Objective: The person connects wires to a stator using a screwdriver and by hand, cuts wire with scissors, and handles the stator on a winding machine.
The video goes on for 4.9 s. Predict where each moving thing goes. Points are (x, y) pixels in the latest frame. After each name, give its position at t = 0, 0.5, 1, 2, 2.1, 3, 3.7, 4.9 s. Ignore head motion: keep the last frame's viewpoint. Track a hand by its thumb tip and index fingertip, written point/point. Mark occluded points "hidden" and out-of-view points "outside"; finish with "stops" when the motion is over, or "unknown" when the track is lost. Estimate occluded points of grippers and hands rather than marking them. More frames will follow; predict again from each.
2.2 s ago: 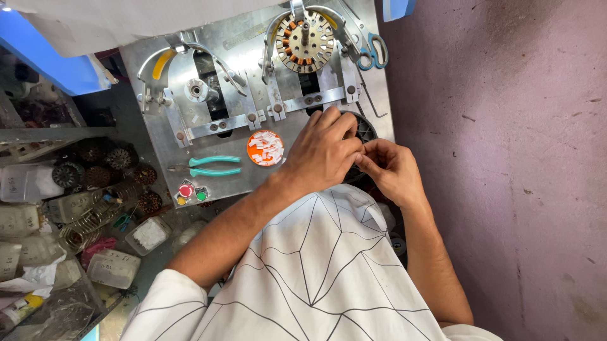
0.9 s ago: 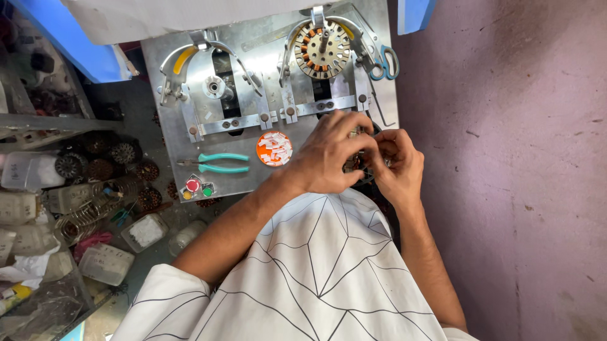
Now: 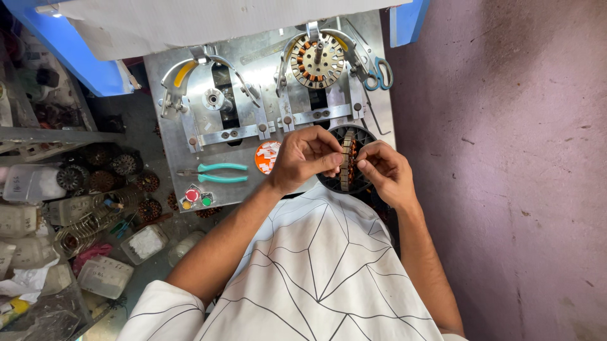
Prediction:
blue-handled scissors: (373, 63) (373, 63) (373, 51) (372, 67) (368, 65) (369, 60) (369, 62) (440, 152)
left hand: (339, 157)/(338, 152) (340, 163)/(325, 161) (330, 156)/(332, 137) (325, 94)/(305, 58) (331, 90)/(308, 49) (338, 82)/(307, 56) (338, 75)/(307, 50) (354, 163)/(343, 145)
right hand: (358, 162)/(360, 161) (359, 160)/(363, 154) (376, 72)/(382, 59) (375, 89)/(385, 77) (371, 85)/(379, 76) (371, 84)/(381, 70) (370, 87)/(380, 73) (424, 188)/(419, 180)

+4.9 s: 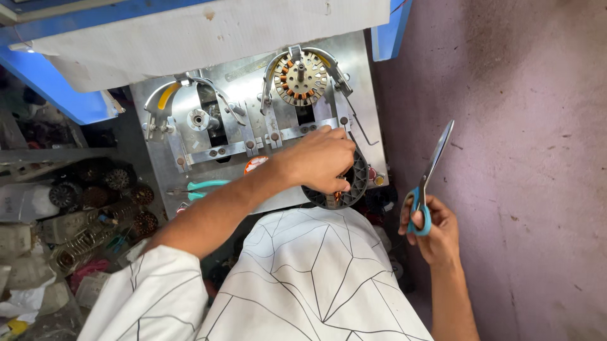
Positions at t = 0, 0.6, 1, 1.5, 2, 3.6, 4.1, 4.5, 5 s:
copper-wound stator with steel shaft: (335, 188) (331, 188) (333, 190) (331, 188) (329, 189) (327, 177) stops
blue-handled scissors: (425, 185) (370, 270) (360, 259) (358, 250) (364, 251) (395, 194) (382, 137) (372, 96) (354, 107)
green-handled screwdriver: hidden hidden hidden hidden hidden hidden hidden (341, 150) (361, 154)
left hand: (342, 192)/(331, 173) (338, 188)/(340, 180) (348, 183)/(342, 176) (350, 179)/(341, 171) (354, 174)/(343, 172) unknown
right hand: (414, 214)/(409, 204) (366, 291)/(359, 279) (358, 276)/(353, 273) (360, 266)/(355, 263) (372, 267)/(360, 265) (385, 207)/(387, 203) (383, 101)/(388, 97) (371, 123)/(383, 115) (345, 136)/(347, 133)

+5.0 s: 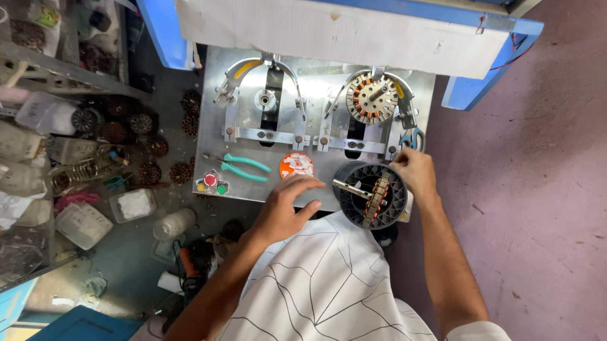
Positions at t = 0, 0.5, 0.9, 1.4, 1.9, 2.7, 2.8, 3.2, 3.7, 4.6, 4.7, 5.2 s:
copper-wound stator with steel shaft: (377, 199) (380, 206) (381, 206) (386, 207) (385, 205) (385, 206) (385, 205) (388, 203) (391, 204) stops
green-handled screwdriver: (404, 182) (429, 195) (454, 208) (440, 237) (417, 248) (433, 217) (433, 212) (440, 236) (407, 223) (398, 260) (400, 261) (404, 241)
small white insulation piece: hidden hidden hidden hidden hidden hidden hidden hidden (320, 178) (377, 241) (378, 243) (386, 228)
left hand: (317, 201)/(320, 184) (368, 198)/(372, 184) (355, 208)/(356, 208) (365, 201)/(382, 183) (380, 212)/(400, 202) (382, 208)/(400, 198) (384, 208)/(402, 198) (334, 169)/(335, 164) (315, 192)/(318, 190) (372, 239)/(375, 232) (373, 243)/(376, 237) (373, 220)/(379, 208)
right hand: (396, 161)/(398, 158) (393, 182)/(391, 184) (463, 215)/(484, 216) (420, 231)/(474, 237) (404, 231)/(433, 260) (416, 213)/(460, 217) (414, 213)/(454, 214) (454, 223)/(457, 215) (370, 226)/(400, 202) (375, 245)/(380, 242) (376, 246)/(382, 245) (394, 227)/(399, 224)

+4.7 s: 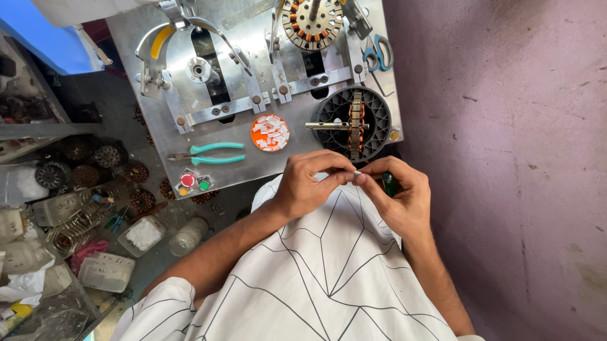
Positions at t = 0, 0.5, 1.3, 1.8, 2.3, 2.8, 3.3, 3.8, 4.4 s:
green-handled screwdriver: (388, 182) (386, 160) (379, 149) (392, 134) (395, 120) (391, 121) (423, 139) (425, 151) (398, 160)
small white insulation piece: (357, 173) (361, 155) (364, 133) (364, 136) (368, 136) hidden hidden hidden hidden
left hand: (352, 175)/(351, 168) (346, 152)/(347, 138) (354, 136)/(367, 117) (352, 135)/(365, 113) (355, 140)/(364, 112) (349, 130)/(364, 114) (366, 172)/(373, 93) (371, 161)/(379, 94) (359, 133)/(375, 110)
right hand: (357, 177)/(363, 174) (369, 150)/(372, 145) (368, 140)/(369, 134) (368, 140)/(370, 129) (367, 137)/(374, 128) (365, 141)/(370, 126) (431, 129)/(456, 122) (400, 141)/(456, 143) (384, 149)/(418, 168)

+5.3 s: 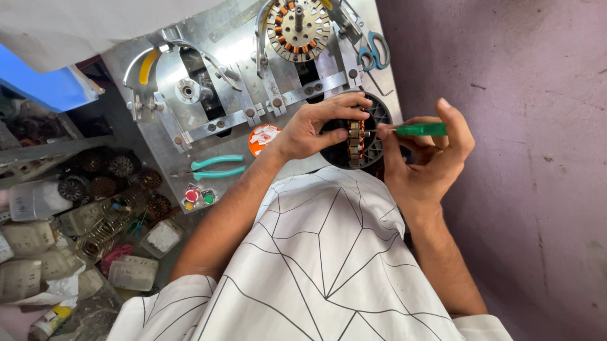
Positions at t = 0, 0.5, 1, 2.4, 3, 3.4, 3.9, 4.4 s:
copper-wound stator with steel shaft: (356, 136) (357, 137) (356, 135) (367, 128) stops
partly wound round stator: (298, 29) (298, 29) (298, 29) (299, 32) (304, 20) (307, 20) (307, 23) (309, 18)
green-handled screwdriver: (410, 130) (406, 113) (399, 127) (414, 79) outside (469, 134) (412, 106) hidden
left hand: (348, 139)/(364, 117) (349, 138)/(359, 118) (348, 134)/(360, 116) (324, 70)/(293, 39) (331, 49)/(308, 31) (324, 41)/(305, 25) (330, 43)/(311, 28) (330, 41)/(312, 22)
right hand: (383, 126)/(435, 106) (381, 120)/(422, 90) (377, 125)/(416, 110) (400, 69)/(397, 52) outside (438, 131)/(463, 141) (399, 108)/(412, 110) outside

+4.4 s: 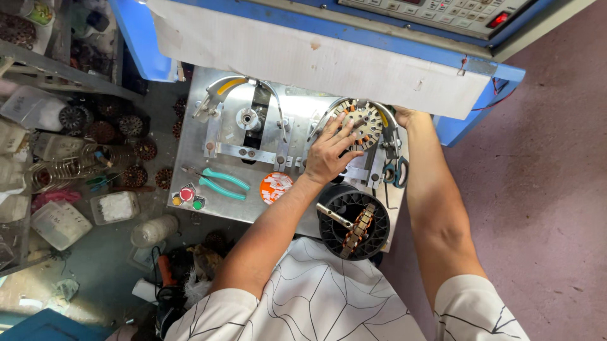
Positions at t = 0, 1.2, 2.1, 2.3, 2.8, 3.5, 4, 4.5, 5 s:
green-handled screwdriver: hidden (398, 266) (381, 249) (393, 252) (404, 272) (356, 308) (337, 242) (302, 252) (348, 275)
small white insulation piece: hidden hidden hidden hidden hidden hidden hidden (286, 229) (328, 246)
left hand: (362, 154)/(357, 134) (360, 152)/(352, 119) (349, 148)/(338, 113) (346, 159)/(340, 122) (272, 192)/(273, 184) (263, 191)/(262, 189) (267, 188)/(269, 178) (286, 226)/(290, 208) (321, 244)/(321, 238)
right hand: (380, 88)/(377, 83) (367, 244)/(377, 233) (369, 248)/(387, 238) (384, 252)/(395, 238) (401, 254)/(410, 248) (350, 291)/(357, 285) (318, 232)/(324, 222) (288, 238)/(286, 230) (333, 252)/(340, 250)

